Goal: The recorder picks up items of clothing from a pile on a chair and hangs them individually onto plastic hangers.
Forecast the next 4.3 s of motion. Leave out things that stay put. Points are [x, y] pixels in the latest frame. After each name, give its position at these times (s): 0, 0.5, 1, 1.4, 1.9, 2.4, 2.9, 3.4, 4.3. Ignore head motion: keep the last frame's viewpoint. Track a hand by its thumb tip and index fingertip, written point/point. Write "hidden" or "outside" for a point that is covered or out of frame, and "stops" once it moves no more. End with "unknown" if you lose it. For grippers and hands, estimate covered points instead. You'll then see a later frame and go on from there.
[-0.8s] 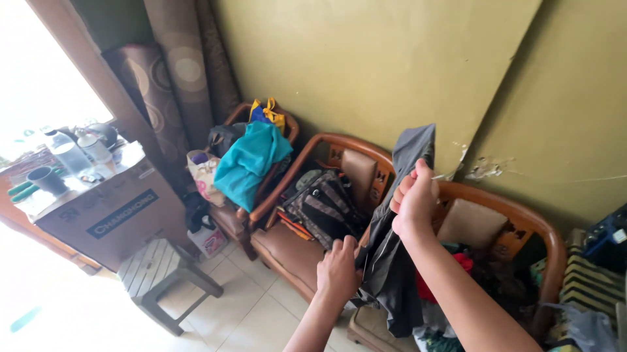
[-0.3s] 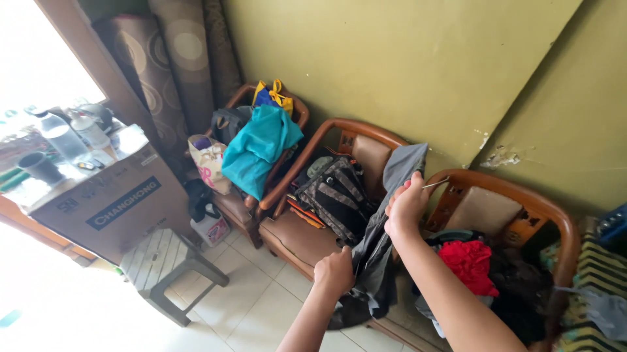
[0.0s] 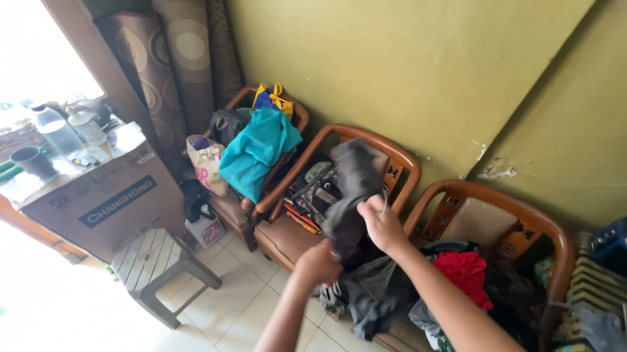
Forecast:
dark gray shirt on a wire hanger: [361, 249] [363, 249] outside outside outside hidden hidden hidden hidden
left hand: [335, 270]/[333, 256] [243, 250]/[222, 231] outside outside unknown
right hand: [371, 199]/[371, 209] [330, 202]/[337, 212] [247, 285]/[245, 284] outside outside unknown

